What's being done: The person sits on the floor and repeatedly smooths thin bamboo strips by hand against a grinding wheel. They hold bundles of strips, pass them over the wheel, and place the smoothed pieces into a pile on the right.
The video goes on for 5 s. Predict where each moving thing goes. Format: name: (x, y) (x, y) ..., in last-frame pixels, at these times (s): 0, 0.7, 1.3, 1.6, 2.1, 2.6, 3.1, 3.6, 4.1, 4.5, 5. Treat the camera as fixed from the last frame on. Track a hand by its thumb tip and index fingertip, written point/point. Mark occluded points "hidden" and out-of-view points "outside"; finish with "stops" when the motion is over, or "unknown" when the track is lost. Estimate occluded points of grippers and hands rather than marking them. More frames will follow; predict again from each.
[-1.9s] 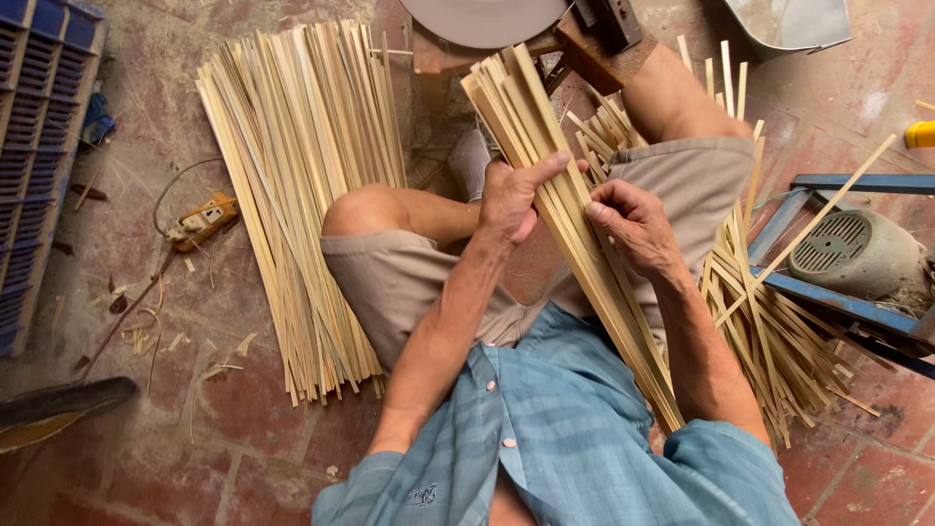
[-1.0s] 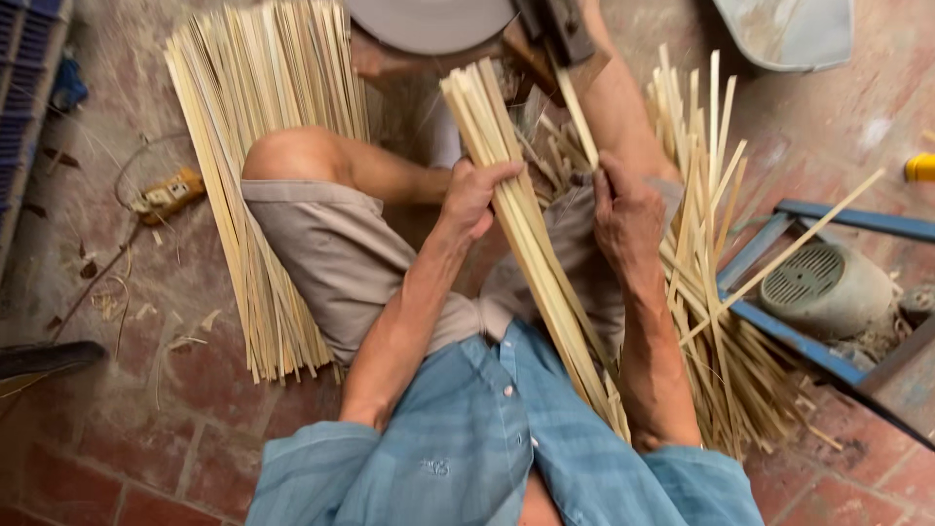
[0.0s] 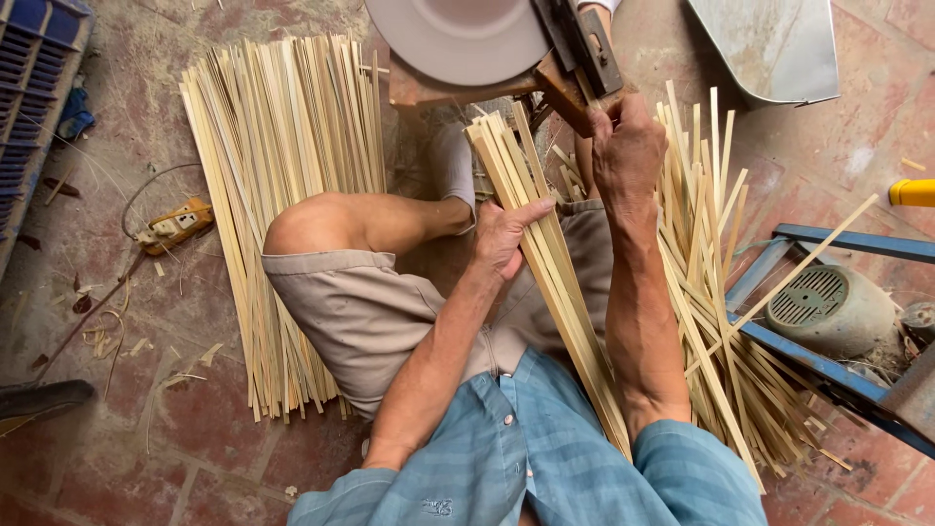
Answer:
bundle of bamboo strips: (552, 272) (551, 257) (564, 238) (562, 235) (559, 233) (565, 240) (570, 247) (565, 241) (570, 254) (570, 241) (567, 242)
thin bamboo strip: hidden (631, 267) (664, 272) (674, 280) hidden hidden hidden hidden hidden hidden hidden
thin bamboo strip: hidden hidden (582, 245) (586, 246) (631, 248) (665, 272) (678, 287) hidden hidden hidden hidden
left hand: (549, 201)/(544, 188) (545, 186)/(544, 183) (564, 152)/(559, 147) (564, 148)/(553, 146) (558, 159)/(559, 157) (561, 173)/(559, 167) (562, 165)/(557, 161) (558, 166)/(554, 159) (561, 164)/(557, 156) (564, 160)/(558, 153) (560, 156)/(559, 147)
right hand: (592, 102)/(607, 114) (616, 244)/(610, 238) (601, 108)/(619, 104) (631, 191)/(639, 197) (613, 247)/(617, 229) (598, 131)/(606, 137) (648, 244)/(674, 229) (640, 239)/(636, 239) (600, 119)/(595, 124) (665, 230)/(678, 223) (629, 177)/(631, 183)

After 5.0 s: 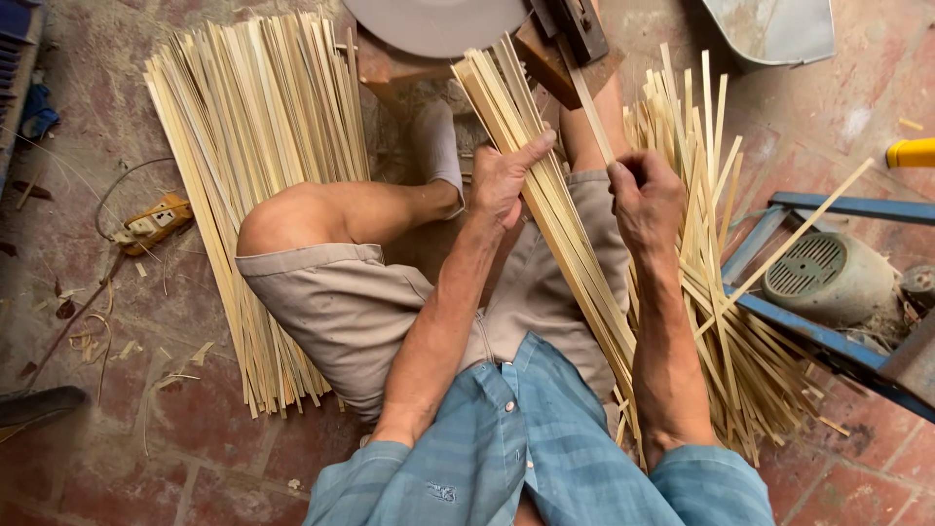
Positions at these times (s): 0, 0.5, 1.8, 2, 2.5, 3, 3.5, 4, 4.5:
bundle of bamboo strips: (558, 228) (563, 230) (563, 238) (570, 240) (568, 232) (565, 249) (568, 236) (561, 215) (561, 239)
thin bamboo strip: hidden hidden hidden hidden (600, 234) (665, 264) (650, 244) (681, 252) hidden
thin bamboo strip: hidden hidden hidden hidden hidden hidden hidden (578, 211) (623, 226)
left hand: (547, 139)/(546, 130) (550, 141)/(548, 137) (554, 146)/(552, 143) (554, 145)/(551, 145) (560, 151)/(551, 145) (552, 159)/(546, 152) (544, 142)/(538, 139) (547, 137)/(536, 134) (548, 144)/(542, 147)
right hand: (619, 158)/(622, 164) (580, 59)/(596, 71) (580, 72)/(593, 74) (587, 87)/(592, 90) (601, 221)/(603, 207) (601, 129)/(611, 112) (598, 115)/(599, 112) (672, 227)/(673, 224) (602, 212)/(603, 197)

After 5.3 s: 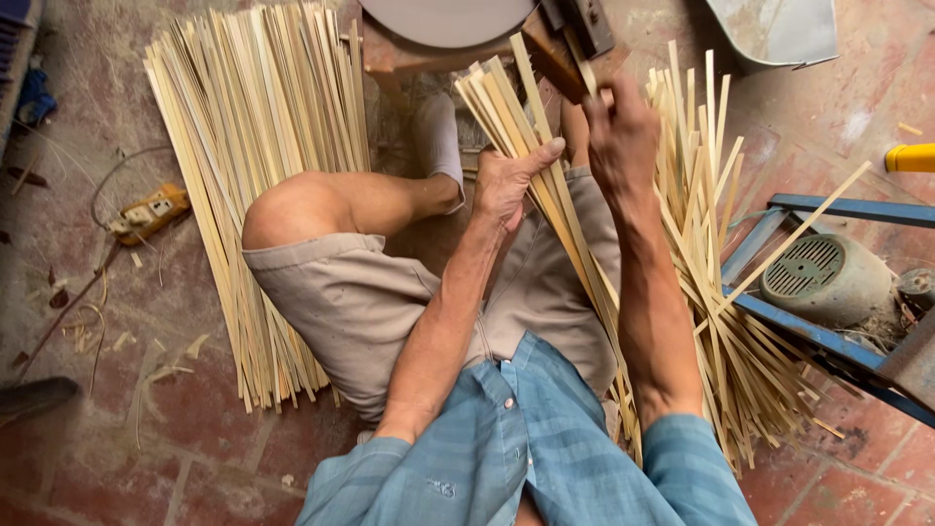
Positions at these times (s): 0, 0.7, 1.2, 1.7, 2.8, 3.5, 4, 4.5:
bundle of bamboo strips: (567, 231) (561, 226) (573, 223) (562, 220) (572, 227) (563, 229) (591, 243) (579, 239)
thin bamboo strip: (573, 222) (636, 243) (672, 251) (683, 266) hidden hidden hidden hidden
thin bamboo strip: hidden hidden hidden (597, 231) (661, 259) hidden hidden hidden
left hand: (554, 150)/(550, 144) (550, 140)/(537, 138) (562, 156)/(555, 141) (554, 144)/(542, 134) (562, 162)/(553, 156) (545, 145)/(531, 135) (557, 166)/(546, 141) (552, 186)/(554, 163)
right hand: (597, 106)/(604, 101) (618, 209)/(624, 192) (600, 110)/(620, 98) (602, 117)/(606, 101) (592, 87)/(596, 89) (616, 235)/(632, 217) (595, 221)/(597, 220) (748, 192)/(741, 190)

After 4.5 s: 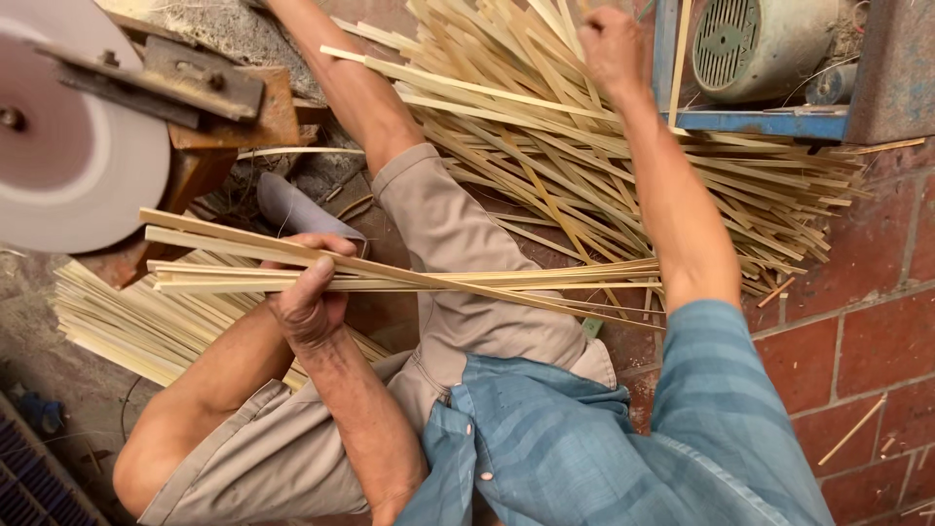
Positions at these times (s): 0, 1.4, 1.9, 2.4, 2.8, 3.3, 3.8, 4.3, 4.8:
bundle of bamboo strips: (397, 278) (419, 288) (404, 277) (402, 283) (393, 275) (375, 291) (396, 282) (394, 282) (377, 291)
thin bamboo strip: hidden (462, 247) (503, 249) (498, 230) (523, 246) hidden hidden hidden hidden
thin bamboo strip: hidden (442, 301) (421, 285) (421, 289) (414, 279) (521, 251) (487, 225) (533, 196) hidden
thin bamboo strip: hidden hidden hidden hidden hidden hidden hidden (408, 276) (485, 225)
left hand: (326, 265)/(314, 240) (331, 230)/(329, 222) (318, 230)/(318, 225) (316, 235)/(315, 232) (317, 232)/(316, 229) (281, 251)/(301, 237) (324, 239)/(320, 229) (307, 230)/(318, 229) (273, 245)/(305, 233)
right hand: (585, 22)/(578, 23) (452, 244)/(442, 224) (427, 215)/(418, 198) (322, 153)/(331, 141) (423, 196)/(425, 179) (448, 215)/(447, 208) (306, 138)/(325, 143) (480, 182)/(484, 170) (403, 185)/(406, 168)

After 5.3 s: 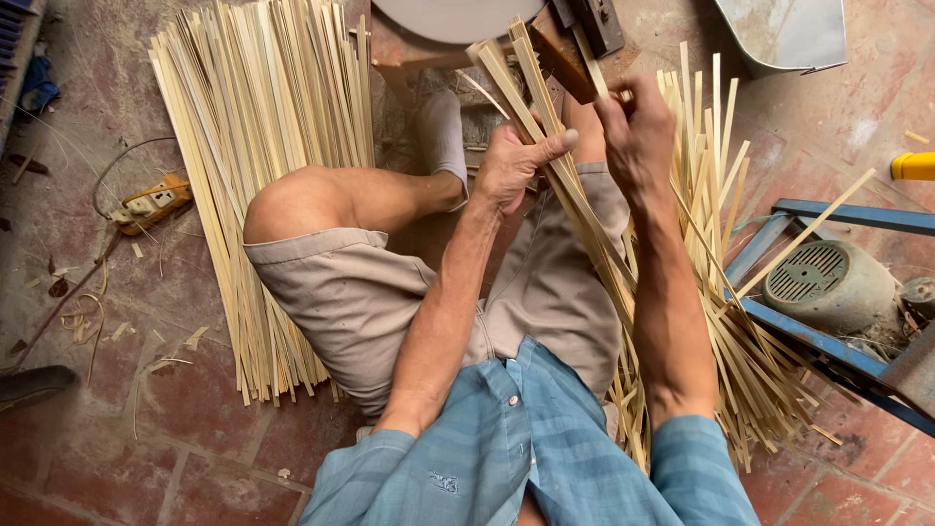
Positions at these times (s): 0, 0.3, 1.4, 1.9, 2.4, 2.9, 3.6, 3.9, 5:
bundle of bamboo strips: (579, 210) (570, 195) (580, 214) (578, 216) (580, 231) stops
thin bamboo strip: (660, 237) (696, 253) hidden hidden hidden hidden hidden hidden hidden
thin bamboo strip: hidden hidden (675, 256) (711, 272) hidden hidden hidden hidden hidden
thin bamboo strip: hidden hidden hidden hidden (656, 247) (701, 262) (669, 241) hidden hidden
left hand: (568, 140)/(564, 136) (567, 126)/(561, 131) (565, 138)/(565, 131) (568, 143)/(563, 134) (573, 148)/(573, 146) (568, 152)/(570, 157) (576, 157)/(574, 157) (579, 156)/(572, 161) (576, 165)/(575, 159)
right hand: (608, 105)/(618, 107) (641, 201)/(665, 187) (613, 89)/(609, 89) (692, 218)/(686, 217) (635, 192)/(633, 182) (641, 142)/(651, 125) (611, 97)/(636, 70) (675, 222)/(694, 216) (664, 189)/(658, 176)

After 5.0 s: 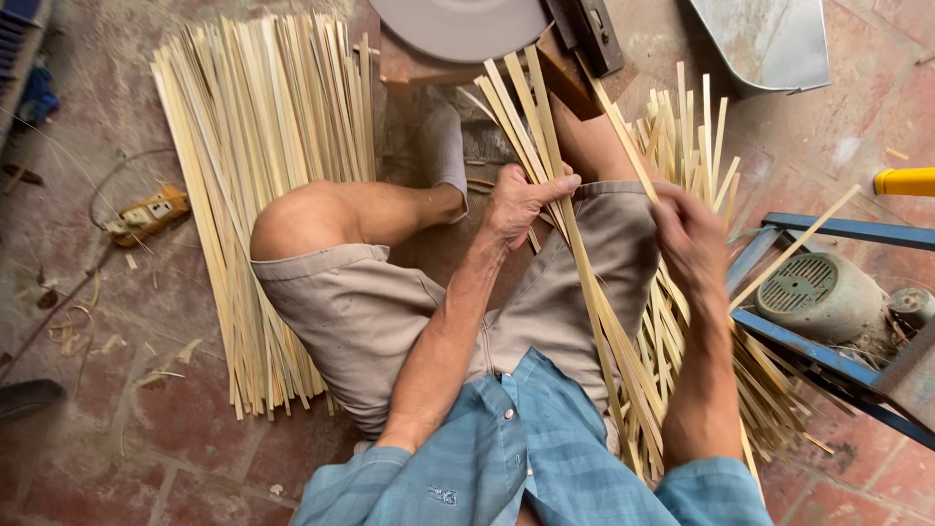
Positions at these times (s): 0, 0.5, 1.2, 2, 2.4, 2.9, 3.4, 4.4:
thin bamboo strip: hidden (623, 246) (669, 265) hidden hidden hidden hidden hidden
thin bamboo strip: hidden hidden hidden (652, 260) (656, 257) (705, 296) hidden hidden
thin bamboo strip: hidden hidden hidden (577, 239) (587, 251) (585, 246) (657, 298) (713, 269)
right hand: (658, 203)/(652, 191) (614, 231)/(615, 217) (591, 99)/(600, 118) (637, 238)/(633, 232) (604, 114)/(599, 128) (706, 287)/(704, 272) (627, 243)/(621, 239) (701, 253)/(709, 240)

